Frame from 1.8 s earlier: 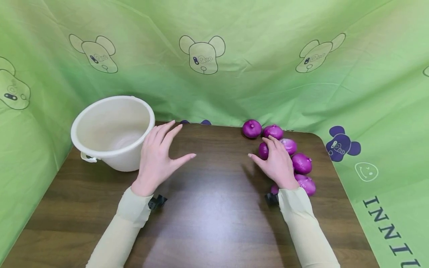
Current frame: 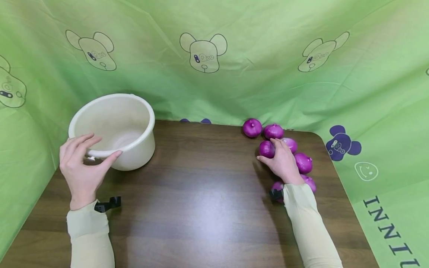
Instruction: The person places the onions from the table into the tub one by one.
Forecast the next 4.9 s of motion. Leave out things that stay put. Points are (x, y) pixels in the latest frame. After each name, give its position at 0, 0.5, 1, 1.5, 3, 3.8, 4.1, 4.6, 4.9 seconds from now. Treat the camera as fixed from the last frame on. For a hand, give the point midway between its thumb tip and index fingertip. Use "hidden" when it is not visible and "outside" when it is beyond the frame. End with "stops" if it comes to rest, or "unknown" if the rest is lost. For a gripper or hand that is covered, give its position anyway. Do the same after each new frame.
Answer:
white plastic tub: (114, 132) (115, 131) (118, 130) (144, 130) (210, 165) (211, 171) stops
left hand: (120, 144) (119, 148) (123, 147) (144, 148) (193, 190) stops

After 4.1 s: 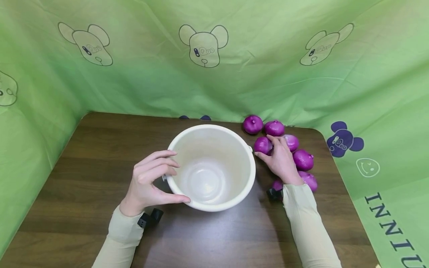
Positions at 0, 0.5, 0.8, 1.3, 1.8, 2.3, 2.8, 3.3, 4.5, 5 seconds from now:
purple onion: (263, 146) (262, 144) (262, 142) (262, 138) (264, 131) (264, 126) (260, 123) (251, 129) (225, 148) (219, 169)
right hand: (274, 143) (273, 142) (272, 140) (272, 135) (275, 130) (276, 124) (272, 123) (263, 129) (239, 146) (247, 143)

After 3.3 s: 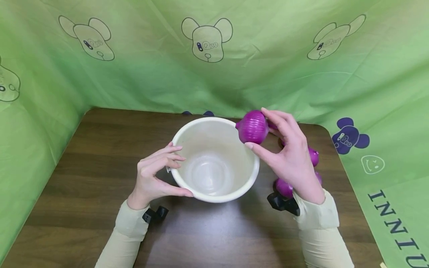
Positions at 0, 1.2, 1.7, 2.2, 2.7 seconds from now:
purple onion: (253, 127) (227, 146) (220, 167) stops
right hand: (266, 128) (241, 145) (248, 141) (260, 139) (271, 137)

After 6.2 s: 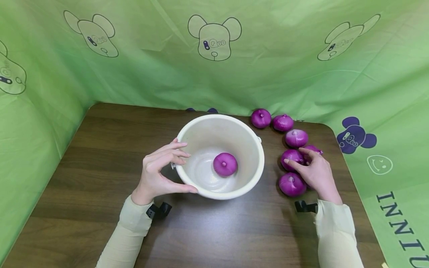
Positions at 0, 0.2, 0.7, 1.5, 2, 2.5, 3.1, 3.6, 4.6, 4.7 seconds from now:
purple onion: (292, 160) (292, 160) (286, 159) (280, 159) (280, 159) (279, 159) (279, 159) (279, 159) (281, 148) (281, 146)
right hand: (304, 154) (303, 155) (296, 155) (290, 156) (290, 156) (289, 156) (289, 157) (287, 156) (290, 146) (290, 145)

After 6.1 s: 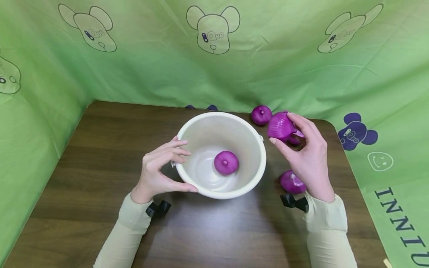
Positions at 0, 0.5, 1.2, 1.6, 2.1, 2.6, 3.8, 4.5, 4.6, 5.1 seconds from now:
purple onion: (281, 127) (271, 123) (258, 124) (252, 124) (245, 129) (235, 131) (200, 171) stops
right hand: (290, 127) (283, 124) (271, 126) (265, 127) (259, 131) (247, 134) (244, 134) (252, 134) (254, 134) (264, 132)

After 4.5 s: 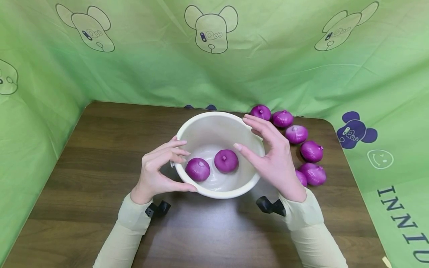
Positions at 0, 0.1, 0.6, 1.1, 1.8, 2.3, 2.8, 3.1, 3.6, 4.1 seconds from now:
right hand: (251, 133) (253, 133) (262, 131) (273, 131) (288, 133) (301, 131) (306, 133) (305, 136) (305, 145) (300, 158)

